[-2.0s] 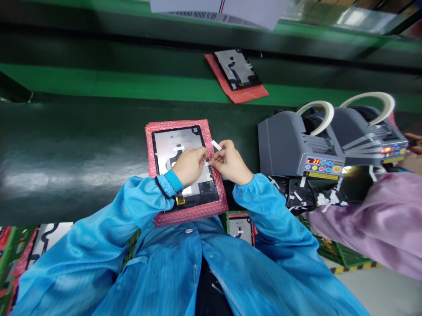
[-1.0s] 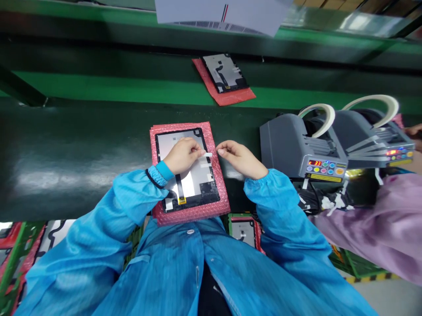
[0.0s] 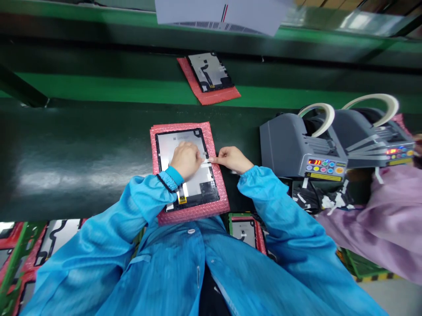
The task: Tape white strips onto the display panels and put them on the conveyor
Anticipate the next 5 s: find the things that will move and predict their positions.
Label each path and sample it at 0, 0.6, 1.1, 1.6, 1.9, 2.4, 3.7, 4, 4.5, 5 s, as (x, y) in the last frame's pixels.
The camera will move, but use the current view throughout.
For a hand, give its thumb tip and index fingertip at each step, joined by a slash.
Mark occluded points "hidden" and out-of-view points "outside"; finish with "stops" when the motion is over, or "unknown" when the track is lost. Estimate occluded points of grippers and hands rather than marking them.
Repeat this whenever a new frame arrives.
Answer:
display panel on pink bubble sleeve: (187, 170) (187, 170) (187, 170) (187, 170) (186, 170) (171, 166) (88, 146) stops
display panel on pink bubble sleeve: (210, 72) (210, 72) (210, 72) (210, 72) (210, 72) (210, 72) (128, 68) (181, 156) (194, 171) (196, 170)
left hand: (201, 159)/(198, 161) (206, 175)/(203, 161) (202, 182)/(201, 165) (158, 155)/(152, 153) (156, 170)/(157, 175) (143, 164)/(147, 166) (107, 95)/(114, 108) (160, 135)/(156, 136) (164, 147)/(160, 143) (158, 145)/(152, 140)
right hand: (206, 159)/(218, 162) (219, 177)/(205, 160) (217, 177)/(205, 165) (221, 156)/(218, 156) (212, 153)/(214, 156) (183, 150)/(190, 143) (152, 87)/(157, 86) (195, 176)/(205, 147) (348, 145)/(347, 137) (323, 141)/(335, 133)

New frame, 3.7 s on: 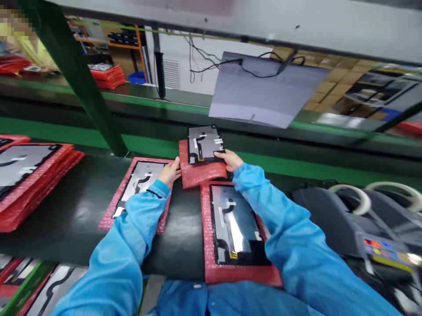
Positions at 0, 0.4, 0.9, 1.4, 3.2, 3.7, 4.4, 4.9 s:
display panel on pink bubble sleeve: (205, 145) (250, 218) (249, 231) (251, 230) (249, 214) (246, 219) (242, 224) (242, 224)
left hand: (183, 157)/(182, 164) (223, 193)/(214, 191) (214, 200)/(209, 195) (210, 198)/(202, 192) (214, 193)/(210, 196) unknown
right hand: (211, 154)/(213, 153) (259, 239)/(262, 209) (404, 231)/(397, 221) (371, 220)/(381, 214) (411, 223)/(416, 198) (376, 217)/(405, 207) outside (383, 265)/(371, 270)

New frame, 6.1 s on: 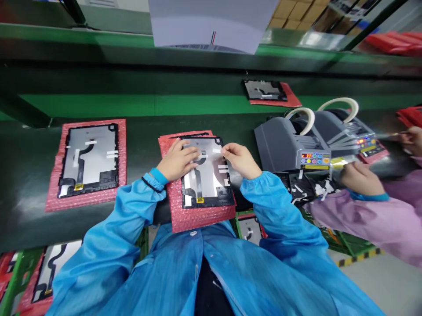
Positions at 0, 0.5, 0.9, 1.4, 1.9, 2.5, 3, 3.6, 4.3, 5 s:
display panel on pink bubble sleeve: (204, 172) (206, 172) (214, 168) (198, 177) (176, 163) (91, 161) stops
white tape strip: (217, 151) (248, 153) (249, 144) (228, 146) (206, 131) (128, 133) (246, 134) (220, 146) (344, 178) (269, 156)
white tape strip: hidden hidden hidden hidden hidden hidden hidden hidden (305, 173) (245, 171)
left hand: (198, 165)/(201, 156) (170, 167)/(164, 173) (167, 168)/(167, 172) (168, 172)/(168, 178) (139, 166)/(141, 167) (53, 156)/(53, 164) (170, 158)/(171, 157) (188, 159)/(191, 158) (199, 172)/(196, 165) (214, 159)/(213, 158)
right hand: (219, 150)/(222, 154) (233, 170)/(245, 159) (234, 159)/(248, 150) (222, 160)/(227, 152) (195, 147)/(207, 136) (129, 145)/(136, 139) (234, 141)/(244, 138) (218, 145)/(224, 152) (318, 180)/(333, 186) (255, 175)/(272, 164)

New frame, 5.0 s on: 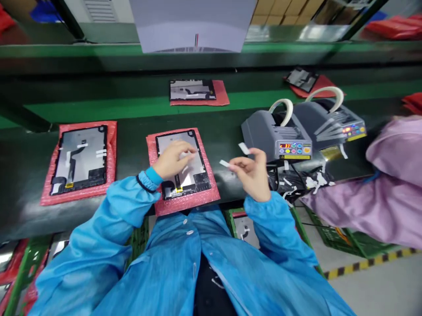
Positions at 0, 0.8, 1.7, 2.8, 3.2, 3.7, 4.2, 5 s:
display panel on pink bubble sleeve: (183, 165) (183, 165) (183, 165) (183, 165) (183, 165) (183, 165) (181, 165) (85, 162)
white tape strip: (244, 148) (212, 139) (209, 144) (199, 156) (200, 157) (199, 158) (198, 158) hidden
white tape strip: (225, 164) (203, 155) (200, 162) (199, 161) (199, 161) (199, 161) (199, 161) hidden
left hand: (193, 154)/(194, 153) (201, 155)/(197, 159) (196, 161)/(194, 163) (196, 154)/(193, 159) (196, 156)/(193, 161) (195, 157)/(192, 157) (149, 163)/(147, 169) (55, 158)/(57, 162)
right hand: (231, 167)/(248, 156) (203, 154)/(216, 145) (201, 160)/(212, 147) (202, 154)/(205, 156) (202, 156)/(204, 159) (206, 166)/(197, 160) (204, 155)/(204, 157) (104, 145)/(111, 144)

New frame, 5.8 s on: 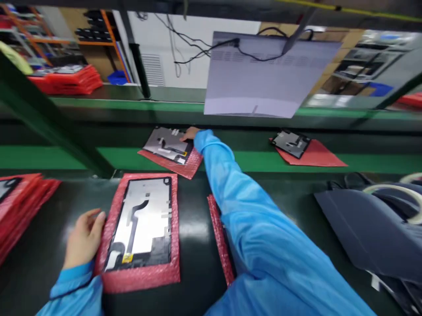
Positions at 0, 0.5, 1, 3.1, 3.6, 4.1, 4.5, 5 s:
display panel on pink bubble sleeve: (169, 145) (180, 145) (172, 185) hidden hidden hidden hidden hidden
silver and black display panel: (291, 143) (291, 143) (291, 143) (233, 144) (226, 146) (239, 144) (224, 171) (143, 206)
pink bubble sleeve: (314, 154) (314, 154) (314, 154) hidden (231, 153) (235, 168) (127, 249) (135, 256)
left hand: (104, 215)/(101, 216) (143, 190)/(158, 189) (130, 214)/(122, 213) unknown
right hand: (179, 141)/(185, 139) (192, 154)/(196, 147) (183, 201)/(189, 208) (238, 140)/(244, 136) (235, 147)/(243, 143) (257, 138)/(258, 143) (243, 171)/(243, 178) (162, 207)/(164, 202)

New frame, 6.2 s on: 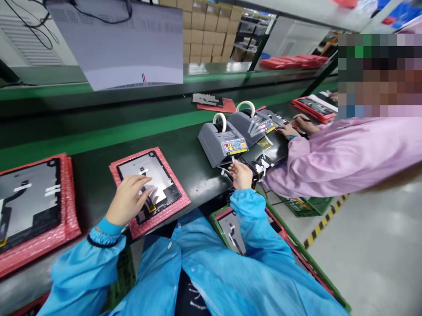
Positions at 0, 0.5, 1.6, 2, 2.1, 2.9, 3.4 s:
white tape strip: (233, 160) (249, 156) (173, 154) (169, 160) (170, 160) (165, 167) (165, 170)
white tape strip: hidden (236, 159) (167, 171) (167, 174) (167, 174) (164, 176) (164, 176)
left hand: (150, 188)/(152, 181) (163, 176)/(163, 171) (168, 170)/(164, 177) (163, 173)/(163, 179) (164, 174)/(163, 179) (159, 169)/(158, 170) (161, 171)/(159, 174)
right hand: (236, 157)/(235, 164) (243, 158)/(249, 161) (169, 169)/(178, 157) (167, 172)/(173, 161) (168, 173)/(173, 162) (164, 165)/(169, 166) (166, 168)/(168, 169)

